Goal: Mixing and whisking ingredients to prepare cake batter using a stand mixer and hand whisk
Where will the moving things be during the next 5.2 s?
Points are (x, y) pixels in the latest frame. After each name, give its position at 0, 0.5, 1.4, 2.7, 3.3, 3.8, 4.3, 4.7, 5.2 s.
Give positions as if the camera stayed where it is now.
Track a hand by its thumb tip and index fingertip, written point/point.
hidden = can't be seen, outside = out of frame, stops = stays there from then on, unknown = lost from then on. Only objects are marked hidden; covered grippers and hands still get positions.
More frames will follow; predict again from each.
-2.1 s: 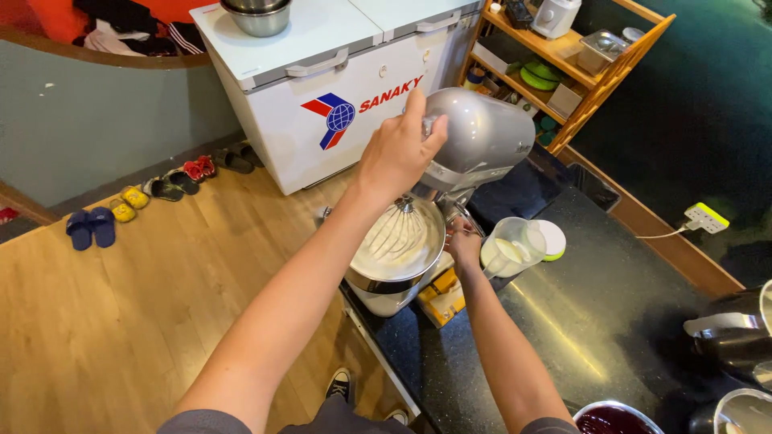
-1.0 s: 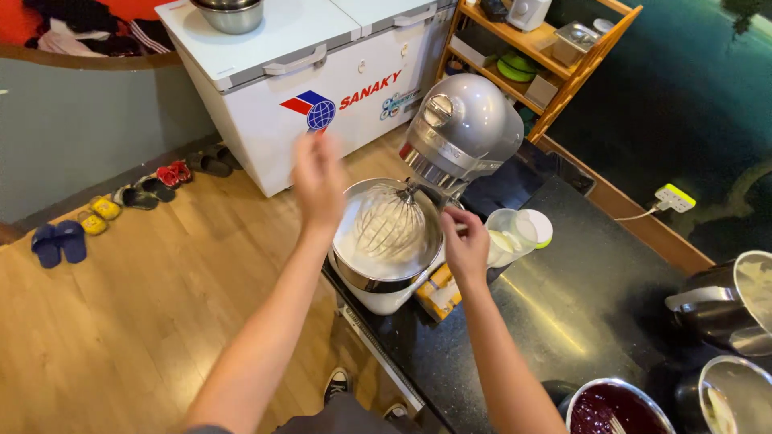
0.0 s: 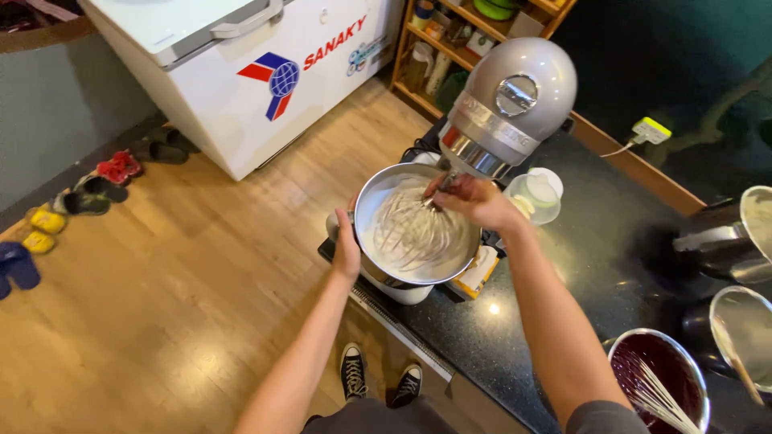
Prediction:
steel mixer bowl of whipped egg whites: (415, 229) (427, 243) (552, 411) (604, 395) (591, 346) (537, 329) (571, 327) (560, 304) (579, 299)
wire whisk attachment: (414, 225) (435, 232) (555, 408) (588, 395) (767, 419) (690, 382) (666, 404) (668, 417) outside
left hand: (346, 198)/(375, 185) (377, 204)/(390, 187) (553, 378)/(566, 355) (621, 365)/(630, 337) (582, 330)/(591, 301) (506, 303)/(513, 287) (574, 306)/(559, 296) (547, 284)/(537, 278) (569, 277)/(562, 267)
right hand: (434, 199)/(425, 192) (459, 233)/(475, 225) (597, 415)/outside (621, 425)/outside outside (718, 423)/outside outside outside outside

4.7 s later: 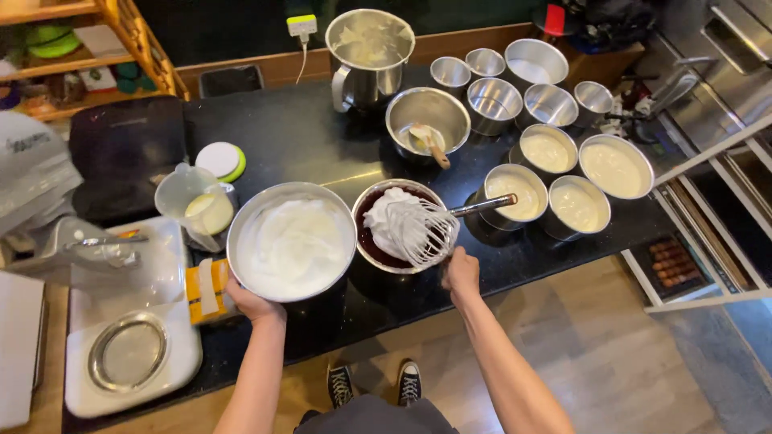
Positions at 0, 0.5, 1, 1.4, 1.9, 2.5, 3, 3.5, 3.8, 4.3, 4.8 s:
steel mixer bowl of whipped egg whites: (292, 244) (293, 228) (295, 199) (294, 175) (310, 140) stops
wire whisk attachment: (422, 231) (429, 236) (453, 122) (440, 116) (447, 117) stops
steel bowl of red batter: (402, 227) (402, 227) (402, 227) (402, 227) (402, 227) (409, 230) (422, 239) (423, 242) (422, 245) (413, 240) (414, 243)
hand whisk with wooden-tipped handle: (470, 209) (470, 209) (470, 209) (470, 209) (470, 209) (470, 209) (448, 193) (460, 216) (481, 225) (461, 236) (457, 200)
left hand: (233, 257)/(240, 253) (236, 238)/(239, 229) (236, 206)/(243, 200) (241, 185)/(249, 194) (282, 176)/(292, 195) (356, 244)/(364, 251) (361, 265)/(378, 270) (371, 275)/(398, 283) (364, 244)/(372, 249) (360, 260)/(366, 262) (360, 261)/(366, 265)
right hand: (456, 251)/(446, 264) (460, 256)/(454, 268) (485, 148)/(474, 160) (457, 114)/(464, 132) (454, 127)/(466, 141) (523, 195)/(513, 204) (460, 139)/(456, 166) (485, 195)/(487, 208) (519, 182)/(513, 213) (496, 213)/(498, 231) (476, 174)/(486, 193)

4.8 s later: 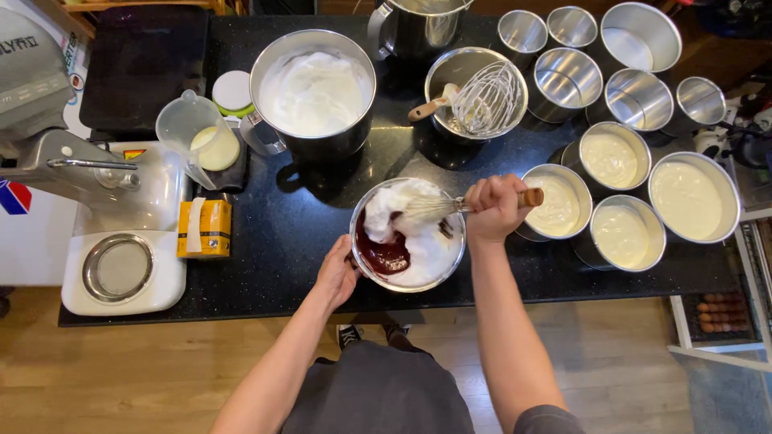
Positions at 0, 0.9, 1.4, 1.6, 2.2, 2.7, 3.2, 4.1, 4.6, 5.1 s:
steel bowl of red batter: (408, 235) (405, 228) (409, 228) (404, 221) (402, 221) (414, 229) (415, 237) (412, 220) (426, 228) (426, 218)
hand whisk with wooden-tipped handle: (461, 205) (450, 232) (443, 199) (460, 235) (448, 219) (446, 187) (470, 191) (452, 199) (473, 176) (501, 189)
left hand: (349, 236)/(355, 242) (348, 234)/(353, 239) (354, 232)/(361, 236) (346, 228)/(351, 232) (347, 230)/(352, 235) (360, 234)/(364, 239) (357, 239)/(361, 247) (356, 234)/(363, 241) (367, 240)/(373, 247) (370, 238)/(375, 246)
right hand: (493, 180)/(499, 204) (488, 215)/(495, 228) (472, 178)/(483, 198) (499, 213)/(509, 225) (480, 197)/(488, 210) (450, 163)/(469, 184) (472, 155)/(489, 175) (483, 182)/(493, 196) (475, 146)/(496, 162) (523, 157)/(540, 165)

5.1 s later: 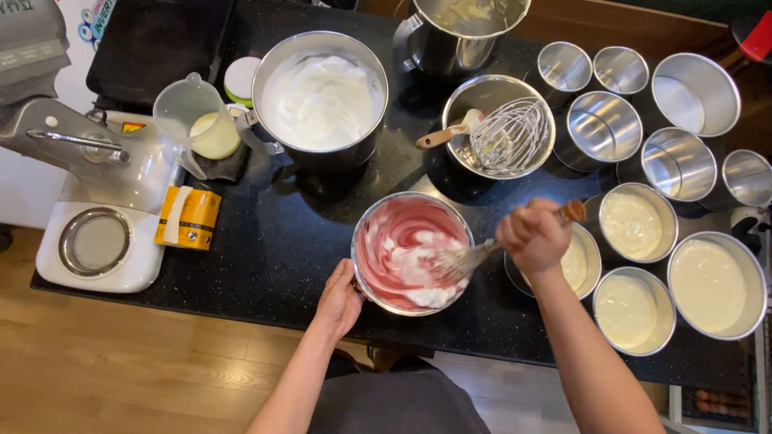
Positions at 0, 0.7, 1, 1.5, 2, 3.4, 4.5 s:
steel bowl of red batter: (413, 253) (410, 255) (403, 250) (402, 276) (406, 270) (401, 261) (397, 259)
hand whisk with wooden-tipped handle: (495, 245) (493, 239) (444, 248) (444, 254) (484, 263) (441, 255) (452, 234)
left hand: (351, 261)/(354, 271) (348, 260)/(353, 269) (342, 256)/(346, 265) (344, 262)/(346, 273) (344, 263)/(345, 273) (340, 266)/(346, 272) (334, 258)/(340, 265)
right hand: (526, 216)/(542, 228) (521, 205)/(540, 223) (482, 238)/(491, 253) (476, 226)/(484, 253) (507, 226)/(526, 250) (476, 240)/(488, 258) (482, 207)/(493, 231)

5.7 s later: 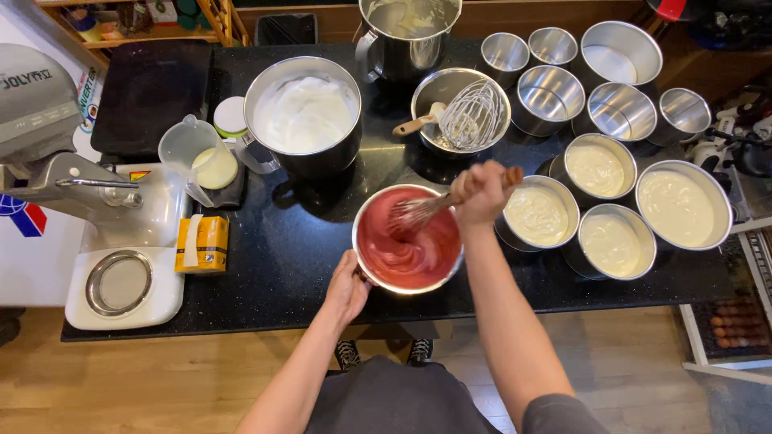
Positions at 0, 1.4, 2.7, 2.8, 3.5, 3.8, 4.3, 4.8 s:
hand whisk with wooden-tipped handle: (449, 200) (475, 217) (448, 199) (441, 214) (469, 221) (446, 200) (454, 199) (460, 199)
right hand: (476, 170)/(487, 189) (493, 184)/(512, 197) (477, 174)/(489, 190) (473, 189)/(483, 203) (489, 188)/(503, 198) (472, 176)/(484, 189) (479, 176)/(492, 192) (486, 176)/(499, 193)

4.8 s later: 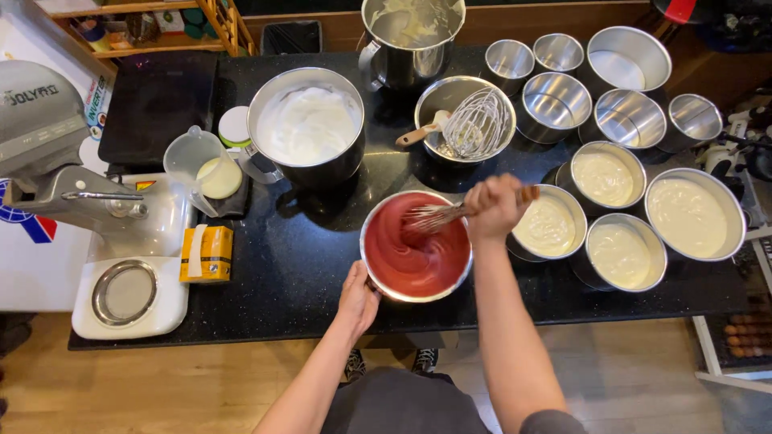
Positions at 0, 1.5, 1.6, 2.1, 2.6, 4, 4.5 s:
hand whisk with wooden-tipped handle: (463, 209) (499, 217) (474, 207) (475, 219) (475, 218) (466, 241) (478, 243)
right hand: (490, 185)/(503, 202) (548, 187)/(541, 208) (510, 179)/(522, 191) (490, 187)/(513, 200) (475, 187)/(498, 197) (481, 222)/(499, 229) (497, 217)/(512, 227)

